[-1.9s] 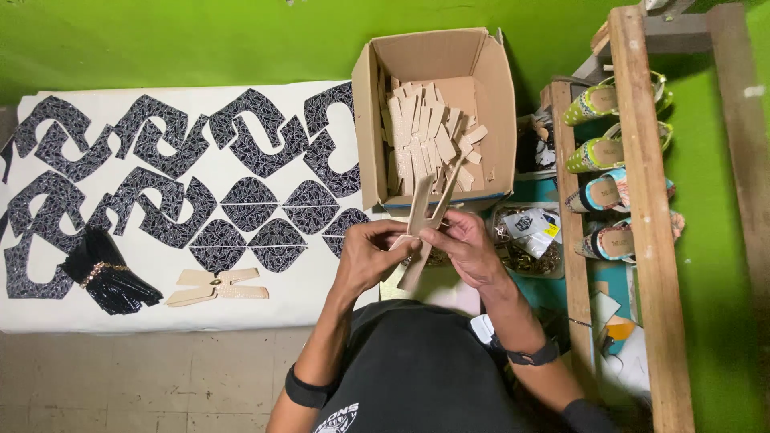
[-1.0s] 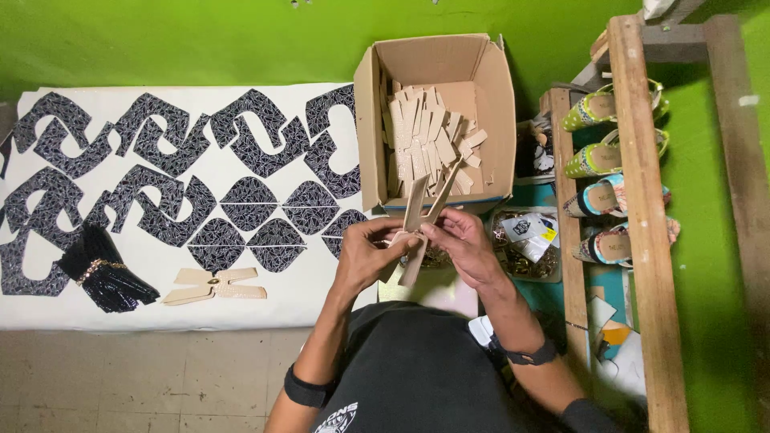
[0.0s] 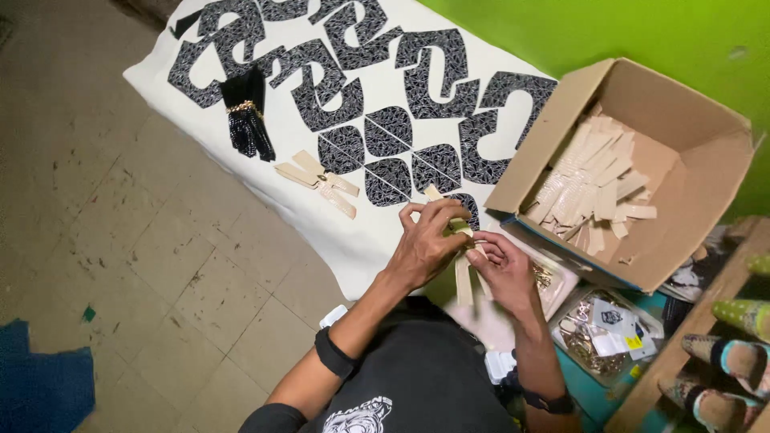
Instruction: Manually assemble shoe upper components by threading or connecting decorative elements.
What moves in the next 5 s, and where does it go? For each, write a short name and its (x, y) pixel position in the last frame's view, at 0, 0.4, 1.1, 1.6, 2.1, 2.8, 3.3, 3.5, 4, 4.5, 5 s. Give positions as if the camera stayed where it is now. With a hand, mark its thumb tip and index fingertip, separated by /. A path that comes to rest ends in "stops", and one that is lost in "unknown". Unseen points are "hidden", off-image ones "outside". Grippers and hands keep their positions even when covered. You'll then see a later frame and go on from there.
beige H-shaped shoe strap: (461, 238) (396, 215) (322, 189) (320, 189) (318, 185) (320, 185) (308, 182) (300, 180) (319, 182) stops
left hand: (465, 247)/(465, 243) (344, 204)/(328, 172) (310, 192)/(309, 190) (305, 185)/(295, 180) (291, 188)/(296, 181) (301, 191)/(302, 178) (294, 190)/(298, 169) (323, 193)/(326, 174) (481, 250)/(488, 237) (542, 224)/(549, 207) (543, 222)/(544, 207)
right hand: (470, 255)/(472, 236) (397, 229)/(405, 208) (317, 200)/(319, 185) (315, 193)/(318, 176) (318, 207)/(319, 187) (322, 196)/(321, 191) (314, 195)/(316, 177) (341, 204)/(349, 187) (493, 266)/(502, 257) (571, 216)/(571, 209) (523, 217)/(533, 211)

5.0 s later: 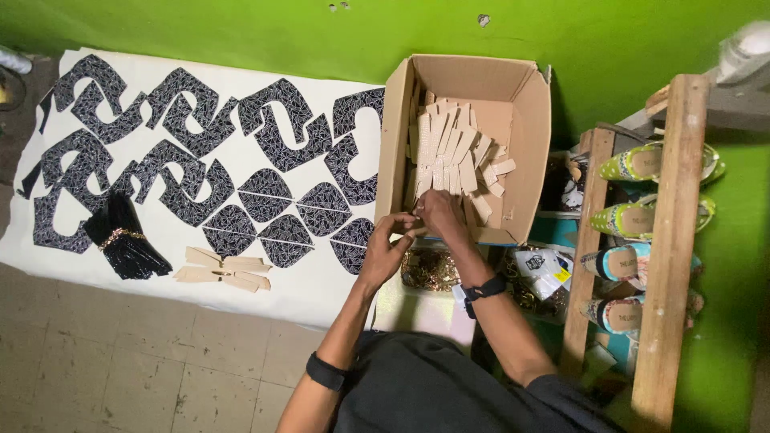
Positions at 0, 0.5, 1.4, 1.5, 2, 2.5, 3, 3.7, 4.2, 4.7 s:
beige H-shaped shoe strap: hidden (424, 207) (365, 269) (365, 267) (370, 262) (368, 264) (387, 269) (405, 281) stops
small gold metal ornament: hidden hidden hidden hidden hidden (418, 277) (432, 286) (409, 286) hidden hidden
left hand: (413, 234)/(411, 218) (368, 223)/(405, 233) (364, 282)/(362, 266) (363, 282)/(362, 265) (368, 274)/(369, 262) (364, 274)/(367, 260) (383, 281)/(386, 266) (396, 297)/(395, 272) (397, 299)/(396, 276) (399, 300)/(397, 278)
right hand: (416, 219)/(423, 209) (452, 256)/(459, 229) (431, 292)/(424, 273) (432, 286)/(424, 271) (424, 282)/(420, 279) (417, 285)/(427, 281) (440, 293)/(432, 275) (412, 298)/(415, 276) (411, 301)/(414, 273) (414, 299)/(416, 282)

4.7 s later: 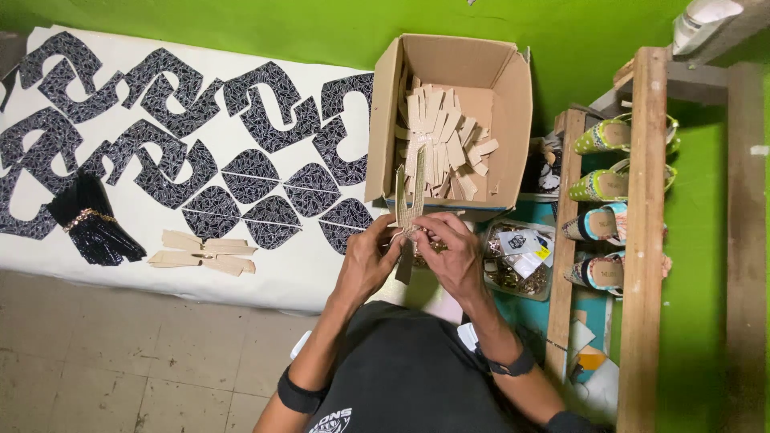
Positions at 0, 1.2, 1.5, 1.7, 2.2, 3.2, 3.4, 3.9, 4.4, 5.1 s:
beige H-shaped shoe strap: (408, 223) (408, 222) (408, 225) (407, 225) (409, 225) (411, 225) (410, 227) (410, 222) (411, 224) (418, 241)
left hand: (401, 237)/(398, 218) (400, 237)/(399, 216) (401, 241)/(404, 217) (400, 242)/(405, 218) (403, 238)/(406, 217) (404, 239)/(405, 214) (403, 240)/(407, 216) (404, 240)/(403, 219) (406, 236)/(408, 222) (409, 246)/(413, 231)
right hand: (416, 235)/(417, 218) (414, 234)/(418, 218) (414, 235)/(418, 221) (415, 235)/(419, 223) (418, 237)/(419, 219) (414, 240)/(418, 221) (415, 240)/(420, 223) (417, 237)/(418, 220) (414, 235)/(418, 223) (422, 246)/(425, 231)

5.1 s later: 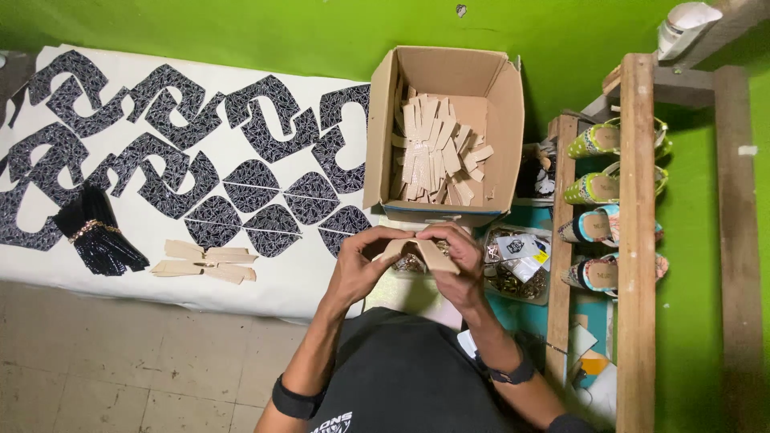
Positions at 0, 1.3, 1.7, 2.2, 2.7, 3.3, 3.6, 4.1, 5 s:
beige H-shaped shoe strap: (413, 244) (406, 231) (412, 239) (411, 241) (407, 244) (405, 235) (394, 229) (362, 248) (259, 277)
small gold metal ornament: hidden hidden hidden hidden hidden hidden hidden (359, 248) (256, 278)
left hand: (404, 249)/(408, 234) (396, 243)/(391, 225) (400, 252)/(396, 241) (399, 252)/(395, 240) (405, 253)/(392, 252) (398, 247)/(390, 245) (386, 243)/(382, 231) (339, 263)/(337, 256) (215, 287)/(214, 279)
right hand: (416, 248)/(420, 234) (421, 232)/(422, 215) (415, 245)/(409, 233) (412, 245)/(409, 233) (410, 246)/(409, 238) (410, 246)/(408, 232) (411, 242)/(408, 221) (368, 260)/(362, 241) (226, 311)/(227, 268)

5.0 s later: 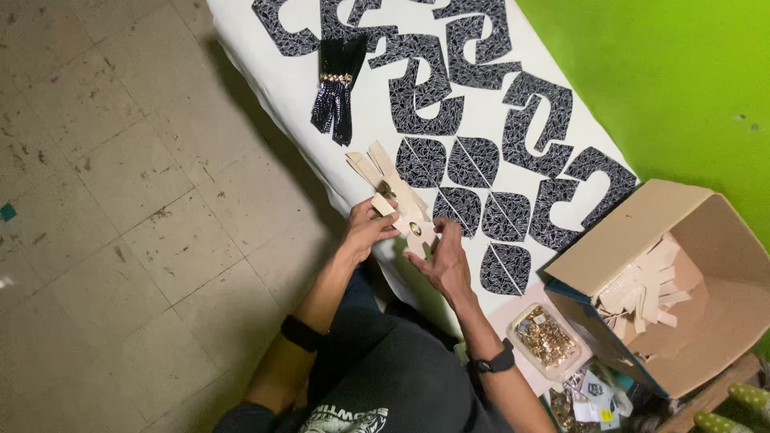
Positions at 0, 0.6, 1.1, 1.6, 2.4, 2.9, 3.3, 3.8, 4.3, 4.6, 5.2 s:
beige H-shaped shoe strap: (411, 226) (377, 184) stops
beige H-shaped shoe strap: hidden hidden hidden hidden hidden hidden (618, 251) (659, 306) (577, 320) (575, 318) (567, 303)
small gold metal ornament: (415, 229) (379, 183) stops
left hand: (394, 215)/(393, 204) (353, 172)/(348, 165) (350, 158)/(336, 159) (460, 215)/(453, 215) (603, 318)/(607, 312) (615, 304)/(612, 294) (614, 302)/(609, 295) (641, 300)/(629, 306) (589, 324)/(585, 311) (583, 323)/(580, 309) (567, 310)/(572, 297)
right hand: (407, 254)/(435, 221) (378, 199)/(389, 175) (384, 205)/(402, 180) (474, 259)/(498, 240) (637, 344)/(644, 335) (599, 282)/(592, 285) (589, 272)/(599, 270) (639, 349)/(650, 333) (582, 373)/(580, 356) (554, 351)/(547, 333) (557, 337)/(547, 324)

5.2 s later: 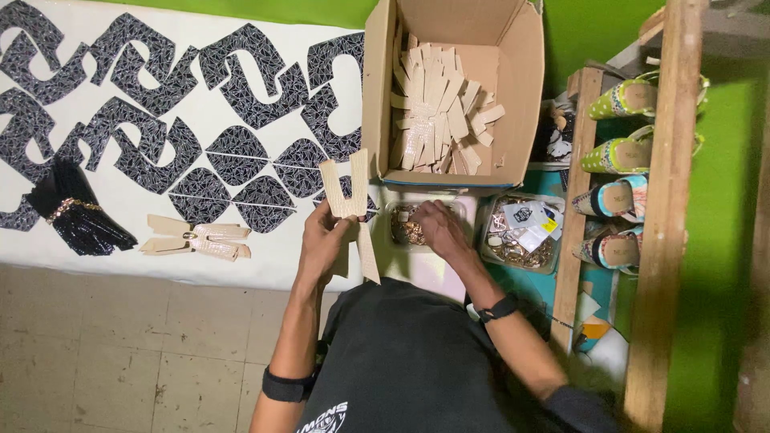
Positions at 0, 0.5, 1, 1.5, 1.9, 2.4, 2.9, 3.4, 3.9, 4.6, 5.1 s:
beige H-shaped shoe strap: (350, 213) (351, 214) (355, 214) (360, 213) (361, 216) (363, 217) (371, 217) (380, 217) (404, 220) (414, 228) (415, 229)
left hand: (352, 219)/(354, 203) (353, 220)/(356, 203) (356, 221)/(359, 203) (361, 222)/(363, 206) (360, 225)/(363, 205) (364, 231)/(362, 210) (373, 229)/(371, 206) (382, 231)/(379, 204) (406, 236)/(402, 208) (407, 246)/(406, 212) (409, 248)/(409, 216)
right hand: (427, 224)/(414, 220) (421, 232)/(414, 220) (432, 229)/(427, 219) (433, 234)/(437, 235) (424, 231)/(415, 222) (417, 224)/(418, 219) (434, 227)/(429, 222) (432, 239)/(430, 228) (434, 244)/(427, 232) stops

